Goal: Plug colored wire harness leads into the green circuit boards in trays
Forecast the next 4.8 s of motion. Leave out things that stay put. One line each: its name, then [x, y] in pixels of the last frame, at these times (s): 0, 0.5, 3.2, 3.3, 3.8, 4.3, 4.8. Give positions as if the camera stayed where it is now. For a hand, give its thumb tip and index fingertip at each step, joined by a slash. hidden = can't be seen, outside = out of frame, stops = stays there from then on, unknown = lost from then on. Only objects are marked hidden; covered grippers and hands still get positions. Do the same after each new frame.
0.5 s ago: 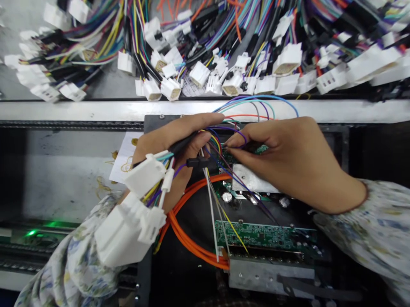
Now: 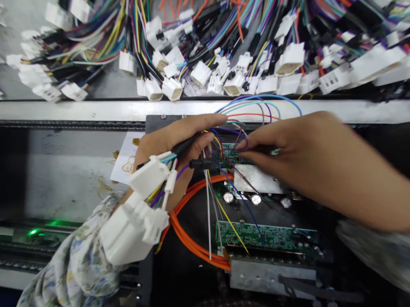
multicolored wire harness with white connectors: [178, 158] [173, 154] [167, 166] [172, 160] [172, 158] [178, 154] [186, 154]
right hand: [242, 153]/[242, 160] [299, 137]/[300, 140] [316, 146]/[308, 153] [318, 151]/[306, 157] [316, 147]/[308, 153] [286, 198]/[289, 216] [280, 143]/[276, 148]

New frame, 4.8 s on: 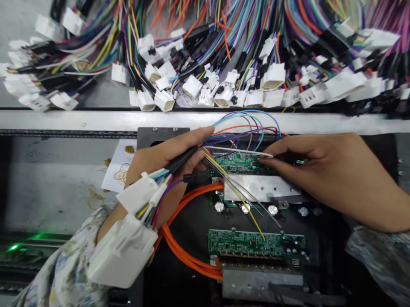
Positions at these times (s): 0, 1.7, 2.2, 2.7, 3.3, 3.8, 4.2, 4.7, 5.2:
multicolored wire harness with white connectors: [176, 166] [170, 165] [171, 166] [168, 167] [173, 164] [171, 164] [174, 163] [184, 160] [183, 159]
left hand: [199, 149]/[216, 130] [203, 146]/[203, 138] [200, 149]/[207, 136] unknown

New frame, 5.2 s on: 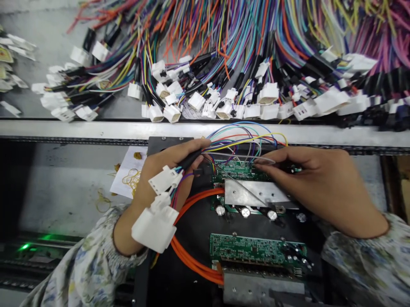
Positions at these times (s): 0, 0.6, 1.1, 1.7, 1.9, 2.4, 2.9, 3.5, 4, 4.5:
multicolored wire harness with white connectors: [187, 165] [192, 166] [217, 171] [214, 156] [219, 147] [205, 152] stops
left hand: [197, 168]/[210, 140] [202, 162]/[209, 149] [236, 227]/[212, 143] [219, 204]/[213, 139] [219, 222]/[219, 143] [193, 223]/[200, 190] [191, 221]/[195, 185] [191, 221]/[191, 186] [196, 219]/[200, 181] [196, 217]/[201, 180]
right hand: [258, 163]/[256, 166] [239, 198]/[237, 204] [236, 165]/[235, 170] unknown

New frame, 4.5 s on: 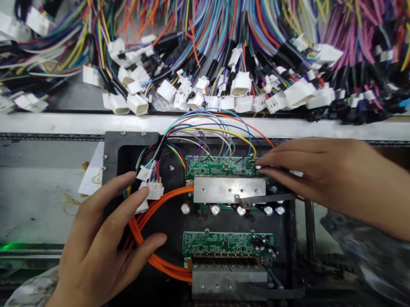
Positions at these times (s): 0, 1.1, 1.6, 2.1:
right hand: [272, 165]/[262, 166] [262, 159]/[262, 164] unknown

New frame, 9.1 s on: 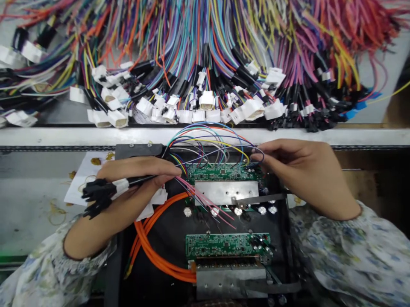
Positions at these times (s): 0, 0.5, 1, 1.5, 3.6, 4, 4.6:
pink and purple wire harness with black connectors: [142, 181] [138, 180] [136, 179] [131, 169] [142, 177] [149, 175] [145, 174]
left hand: [171, 170]/[181, 177] [171, 171]/[181, 173] [169, 171]/[179, 172] [168, 161]/[171, 161] unknown
right hand: [253, 154]/[250, 152] [251, 160]/[248, 159] [249, 160]/[246, 161] [216, 190]/[211, 183] [225, 172]/[223, 170] [225, 166]/[223, 174] [223, 165]/[218, 174]

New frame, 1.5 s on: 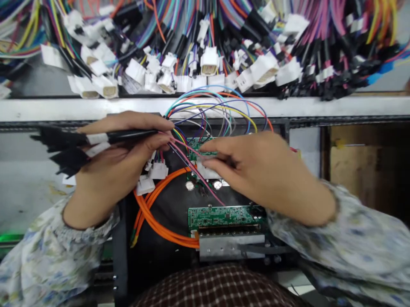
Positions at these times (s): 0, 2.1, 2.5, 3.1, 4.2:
pink and purple wire harness with black connectors: [125, 137] [139, 152] [147, 148] [142, 147] [170, 142]
right hand: [221, 161]/[215, 156] [230, 143]/[227, 143] [231, 137]/[227, 146] [228, 135]/[222, 147] [215, 143]/[219, 138]

